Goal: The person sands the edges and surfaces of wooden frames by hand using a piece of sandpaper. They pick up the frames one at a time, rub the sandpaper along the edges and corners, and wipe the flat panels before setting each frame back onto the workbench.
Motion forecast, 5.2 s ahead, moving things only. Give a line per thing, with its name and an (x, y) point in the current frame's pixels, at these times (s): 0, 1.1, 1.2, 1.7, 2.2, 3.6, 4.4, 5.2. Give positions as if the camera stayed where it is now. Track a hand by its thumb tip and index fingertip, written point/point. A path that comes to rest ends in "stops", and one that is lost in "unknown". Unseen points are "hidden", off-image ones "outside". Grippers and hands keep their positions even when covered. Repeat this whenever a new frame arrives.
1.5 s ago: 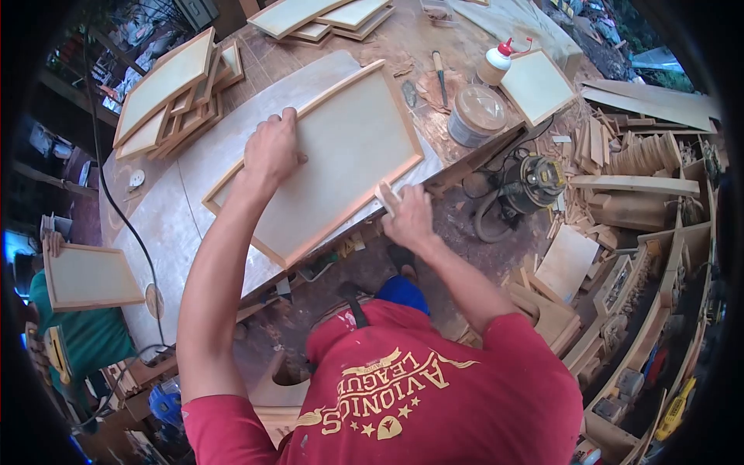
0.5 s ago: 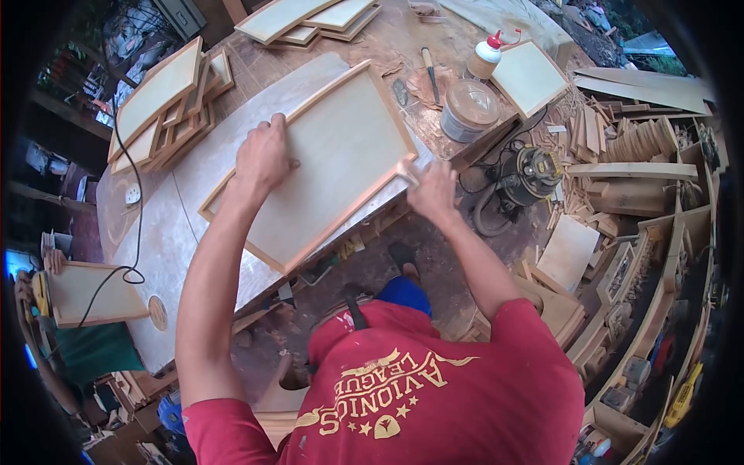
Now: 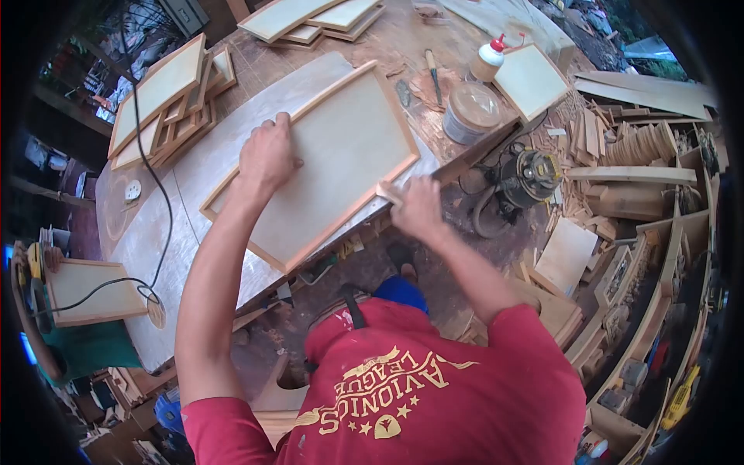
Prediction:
wooden frame with pale panel: (317, 166) (322, 164) (324, 163) (364, 165) (363, 168) (321, 162) (321, 161) (312, 170)
folded piece of sandpaper: (389, 192) (400, 183) (360, 227) (413, 239) (432, 204) (412, 165) (400, 175) (342, 232)
left hand: (294, 162)/(281, 129) (294, 163)/(282, 130) (295, 164)/(284, 130) (325, 192)/(326, 154) (336, 196)/(329, 161) (297, 156)/(279, 122) (296, 156)/(278, 119) (293, 155)/(277, 126)
right hand: (399, 206)/(387, 182) (404, 198)/(391, 179) (377, 237)/(357, 223) (417, 249)/(409, 237) (440, 207)/(431, 195) (418, 181)/(407, 159) (405, 194)/(393, 173) (352, 242)/(334, 225)

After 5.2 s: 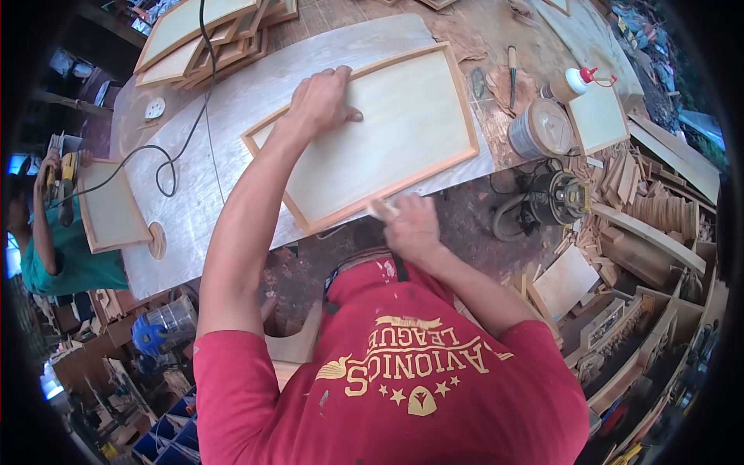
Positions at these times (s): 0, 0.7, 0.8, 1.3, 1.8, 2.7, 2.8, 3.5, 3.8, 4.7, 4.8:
wooden frame with pale panel: (370, 137) (362, 140) (362, 140) (364, 137) (367, 136) (387, 133) (387, 131) (394, 139) (411, 165) (336, 91) (336, 95)
folded piece of sandpaper: (381, 210) (323, 233) (338, 229) (318, 238) (357, 220) (461, 172) (456, 173) (410, 209) (436, 232) (487, 197) (490, 195)
left hand: (354, 116)/(343, 79) (355, 117)/(340, 86) (355, 115)/(340, 85) (354, 115)/(339, 86) (354, 117)/(340, 83) (362, 125)/(358, 75) (361, 125)/(357, 75) (367, 132)/(367, 85) (374, 175)/(377, 146) (291, 177)/(291, 163) (295, 191)/(289, 167)
right hand: (389, 223)/(375, 200) (333, 243)/(318, 222) (345, 241)/(331, 219) (332, 248)/(317, 227) (369, 231)/(353, 210) (460, 189)/(460, 160) (448, 192)/(452, 164) (417, 226)/(409, 191) (436, 247)/(433, 215) (484, 206)/(478, 187) (488, 204)/(480, 185)

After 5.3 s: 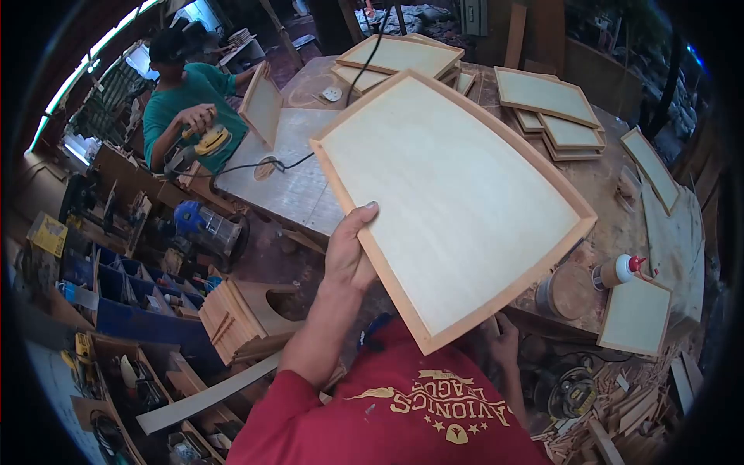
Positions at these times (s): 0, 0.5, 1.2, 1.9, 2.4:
wooden frame with pale panel: (442, 203) (430, 211) (371, 195) (362, 195) (347, 174)
folded piece of sandpaper: (494, 327) (480, 325) (445, 326) (427, 341) (425, 339)
left hand: (371, 207)/(388, 193) (365, 220)/(378, 205) (327, 209)/(341, 196) (319, 203)/(333, 194) (303, 190)/(317, 173)
right hand: (485, 324)/(489, 309) (475, 331)/(480, 314) (439, 329)/(447, 314) (420, 342)/(431, 334) (420, 341)/(430, 331)

